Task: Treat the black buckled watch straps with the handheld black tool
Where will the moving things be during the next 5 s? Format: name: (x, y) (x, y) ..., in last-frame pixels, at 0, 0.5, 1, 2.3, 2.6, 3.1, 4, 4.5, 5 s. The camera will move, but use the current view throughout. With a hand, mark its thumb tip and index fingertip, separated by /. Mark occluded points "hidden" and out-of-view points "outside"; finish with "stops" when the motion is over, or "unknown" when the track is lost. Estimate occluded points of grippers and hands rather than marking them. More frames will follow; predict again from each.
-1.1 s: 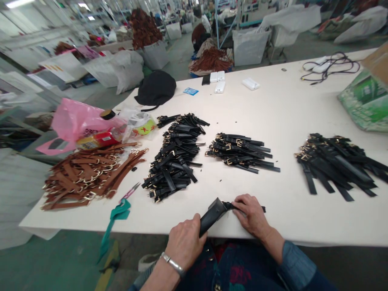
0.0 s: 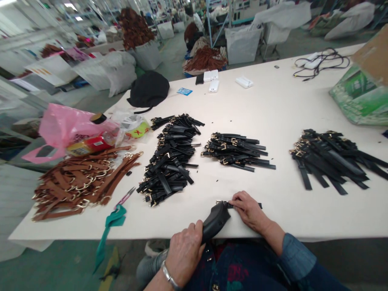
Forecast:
handheld black tool with hose: (215, 221) (219, 218) (226, 211) (205, 206) (198, 209) (201, 219) (210, 218) (207, 214) (209, 214)
black buckled watch strap: (238, 205) (237, 206) (241, 204) (237, 219) (242, 225) (232, 207) (242, 209) (242, 210) hidden
left hand: (200, 243)/(202, 231) (207, 239)/(208, 226) (214, 228)/(213, 217) (199, 222)/(194, 216) (192, 227)/(186, 220) (190, 236)/(188, 228) (200, 234)/(197, 225) (199, 229)/(196, 222) (201, 228)/(197, 222)
right hand: (236, 206)/(228, 205) (243, 210)/(234, 201) (245, 210)/(237, 203) (244, 225)/(238, 222) (249, 230)/(241, 223) (236, 210)/(229, 206) (247, 212)/(240, 207) (243, 214)/(237, 207) unknown

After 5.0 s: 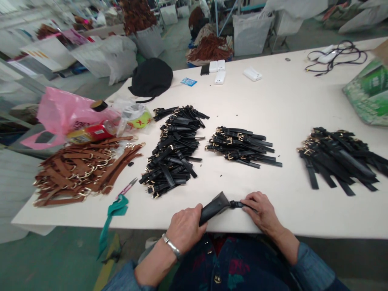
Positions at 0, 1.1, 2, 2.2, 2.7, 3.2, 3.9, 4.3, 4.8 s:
handheld black tool with hose: (213, 209) (212, 204) (231, 208) (230, 207) (214, 203) (218, 220) (237, 223) (221, 223) (219, 220)
left hand: (205, 222)/(201, 215) (206, 218)/(201, 212) (223, 219)/(219, 212) (223, 220)/(220, 212) (208, 218)/(202, 213) (211, 236)/(206, 229) (223, 243)/(222, 230) (213, 243)/(210, 230) (210, 238)/(206, 231)

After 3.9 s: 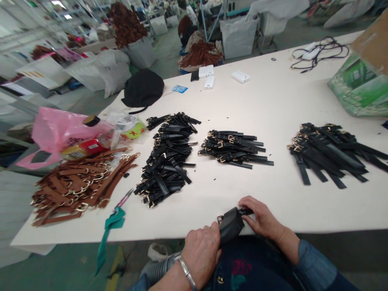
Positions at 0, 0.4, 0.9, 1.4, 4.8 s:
handheld black tool with hose: (229, 226) (214, 228) (211, 225) (208, 228) hidden
black buckled watch strap: (244, 212) (240, 213) (243, 213) (240, 212) (277, 131)
left hand: (215, 248)/(215, 235) (206, 249)/(203, 236) (202, 244)/(199, 238) (201, 246)/(197, 240) unknown
right hand: (245, 216)/(239, 208) (248, 221)/(239, 210) (246, 218)/(239, 209) (237, 220)/(233, 214) unknown

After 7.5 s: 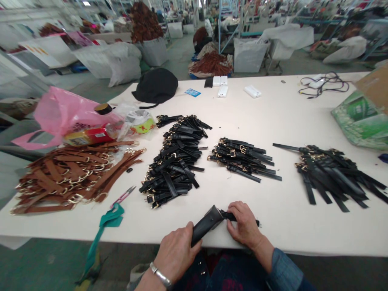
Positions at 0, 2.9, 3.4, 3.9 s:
handheld black tool with hose: (206, 224) hidden (229, 211) (239, 212)
black buckled watch strap: (238, 218) (234, 214) (232, 225) (226, 233)
right hand: (231, 221)/(227, 214) (234, 219)/(228, 217) (227, 234)/(224, 224) (227, 237)/(225, 230)

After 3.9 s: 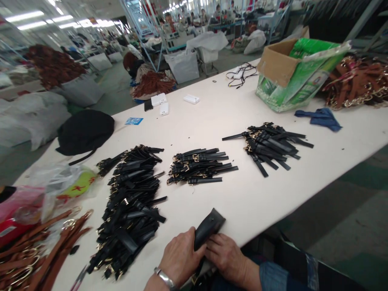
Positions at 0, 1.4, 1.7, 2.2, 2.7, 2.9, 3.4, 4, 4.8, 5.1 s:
handheld black tool with hose: (207, 227) (211, 226) (198, 228) (179, 239) (176, 262) (172, 261) (161, 275) (158, 277) (157, 279) (155, 280)
black buckled watch strap: (203, 257) hidden (205, 253) (206, 235) (213, 231) (212, 231) (204, 237) (197, 237) (197, 232) (198, 235)
left hand: (203, 243)/(197, 241) (206, 242)/(200, 238) (196, 244)/(190, 242) (175, 263)/(169, 262) (173, 289)/(167, 281) outside/(163, 283) outside outside outside outside
right hand: (206, 260)/(202, 254) (207, 259)/(203, 254) (209, 258)/(201, 252) (210, 241)/(204, 240) (213, 230)/(213, 231) (205, 233)/(213, 231) (198, 240)/(205, 238) (194, 239)/(200, 238) (200, 235)/(193, 235) (206, 230)/(197, 232)

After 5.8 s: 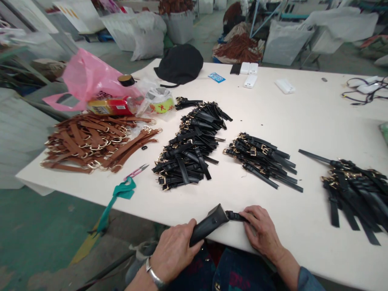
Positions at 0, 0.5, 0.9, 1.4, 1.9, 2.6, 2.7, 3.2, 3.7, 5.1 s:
handheld black tool with hose: (209, 224) (200, 220) (189, 216) (211, 224) (214, 224) (221, 221) (219, 220) (218, 219) (222, 218) (216, 222)
left hand: (200, 241)/(197, 229) (192, 237)/(188, 227) (181, 235)/(176, 228) (201, 239)/(199, 228) (202, 242)/(201, 229) (206, 237)/(206, 226) (207, 236)/(207, 223) (206, 235)/(205, 222) (207, 234)/(207, 221) (204, 238)/(205, 223)
right hand: (247, 223)/(240, 213) (235, 218)/(231, 211) (234, 221)/(230, 214) (238, 223)/(234, 214) (236, 220)/(236, 223) (235, 210)/(234, 212) (235, 209)/(234, 212) (245, 220)/(242, 209) (242, 218)/(239, 213) (248, 221)/(243, 213)

